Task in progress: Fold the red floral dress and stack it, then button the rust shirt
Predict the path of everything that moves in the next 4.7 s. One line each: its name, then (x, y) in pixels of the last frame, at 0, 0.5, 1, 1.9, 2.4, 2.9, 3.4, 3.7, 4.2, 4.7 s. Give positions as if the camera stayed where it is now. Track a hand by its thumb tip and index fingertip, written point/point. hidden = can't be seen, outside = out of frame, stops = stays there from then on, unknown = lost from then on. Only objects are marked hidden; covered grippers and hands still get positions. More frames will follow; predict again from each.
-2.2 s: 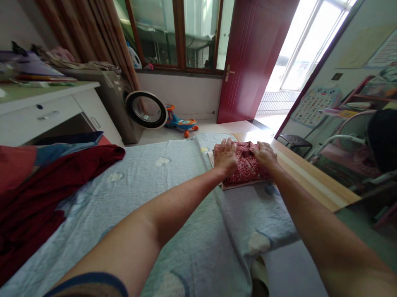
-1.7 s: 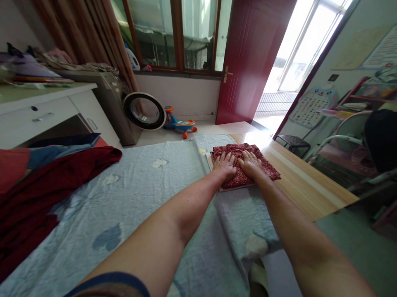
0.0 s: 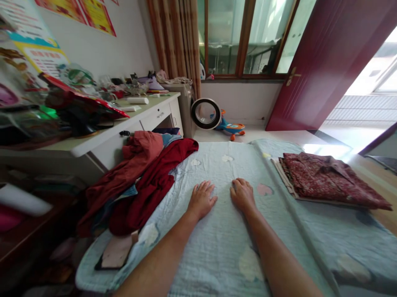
rust-red button shirt: (127, 165) (127, 165) (127, 165) (127, 165) (122, 168) (121, 170) (132, 173) (134, 175) (132, 168) (141, 167)
left hand: (216, 197)/(214, 187) (216, 197)/(214, 186) (182, 179)/(182, 172) (167, 181)/(165, 173) (151, 167)/(144, 160) (154, 154)/(155, 155) (189, 162)/(191, 164) (186, 176)/(190, 172) (143, 170)/(146, 164) (197, 147)/(199, 147)

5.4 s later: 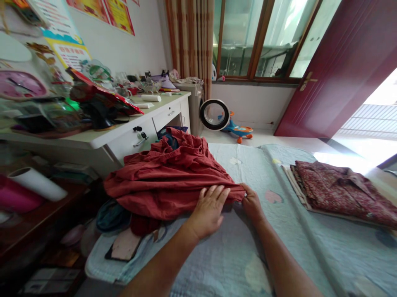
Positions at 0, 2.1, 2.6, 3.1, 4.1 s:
rust-red button shirt: (174, 177) hidden hidden (241, 175) hidden
dark red garment: (144, 224) (144, 224) (174, 169) (170, 169) (170, 165)
blue floral garment: (113, 216) (142, 173) (146, 170) (147, 165) (144, 163)
left hand: (221, 211)/(230, 191) (155, 181)/(151, 171) (172, 187)/(162, 161) (154, 173)/(158, 157) (171, 176)/(162, 156)

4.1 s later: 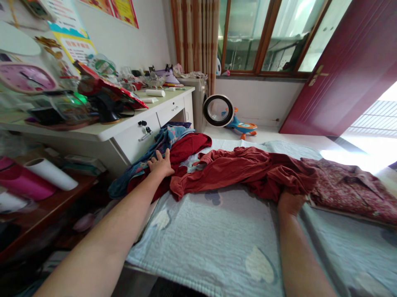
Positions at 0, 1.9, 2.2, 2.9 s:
blue floral garment: (149, 157) (164, 143) (168, 141) (161, 141)
left hand: (175, 170)/(166, 150) (156, 168)/(155, 163) (165, 155)/(168, 153) (152, 165)/(155, 154)

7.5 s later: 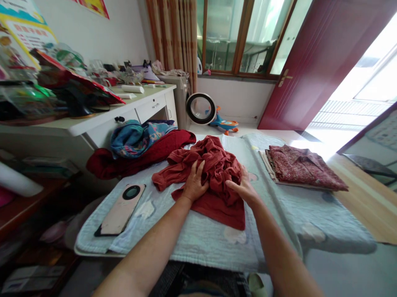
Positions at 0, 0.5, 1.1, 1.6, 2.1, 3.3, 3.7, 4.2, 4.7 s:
rust-red button shirt: (211, 175) (208, 175) (210, 174) (208, 173) (214, 174) (219, 175) (222, 177) (224, 167) (219, 168)
left hand: (206, 182)/(204, 162) (202, 181)/(206, 164) (201, 176)/(203, 166) (209, 187)/(215, 171) (199, 173)/(205, 153) (183, 178)/(183, 163) (191, 170)/(194, 168) (200, 152)/(199, 156) (210, 186)/(206, 156)
right hand: (228, 182)/(237, 162) (226, 180)/(222, 172) (235, 176)/(239, 161) (222, 182)/(217, 170) (236, 168)/(241, 156) (261, 193)/(257, 196) (278, 189)/(267, 184) (255, 184)/(267, 166) (244, 187)/(258, 169)

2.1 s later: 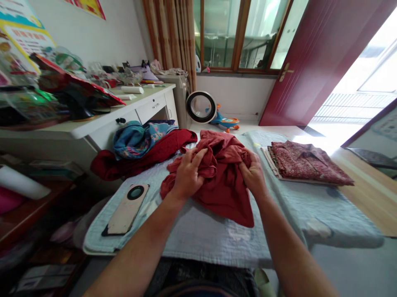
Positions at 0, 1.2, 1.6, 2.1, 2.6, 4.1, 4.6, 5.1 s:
rust-red button shirt: (217, 172) (222, 173) (225, 174) (227, 164) (222, 166) (221, 169) (224, 159) (210, 166)
left hand: (202, 171)/(207, 151) (186, 176)/(186, 162) (194, 168)/(197, 166) (202, 150)/(202, 154) (213, 183)/(208, 154) (205, 171)/(200, 148) (194, 147)/(196, 143) (181, 162)/(181, 166)
right hand: (239, 165)/(244, 153) (265, 190)/(261, 192) (282, 185)/(271, 180) (259, 180)/(270, 162) (248, 184)/(261, 166) (238, 191)/(256, 174) (264, 166)/(262, 153) (245, 159)/(257, 150)

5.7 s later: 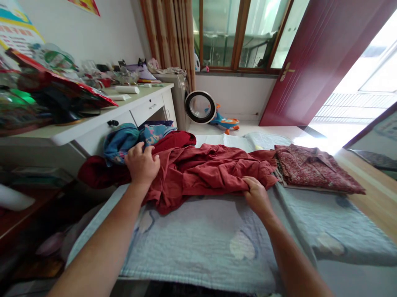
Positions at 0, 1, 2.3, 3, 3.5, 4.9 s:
rust-red button shirt: (205, 173) (210, 173) (205, 173) (216, 179) (217, 180) (220, 178)
left hand: (161, 155)/(158, 149) (195, 179)/(202, 163) (217, 199)/(218, 197) (215, 195)/(217, 189) (208, 219)/(215, 215) (232, 208)/(239, 202)
right hand: (245, 189)/(238, 180) (258, 182)/(260, 174) (261, 187)/(268, 171) (273, 161)/(274, 145) (258, 205)/(252, 193) (250, 198)/(247, 194)

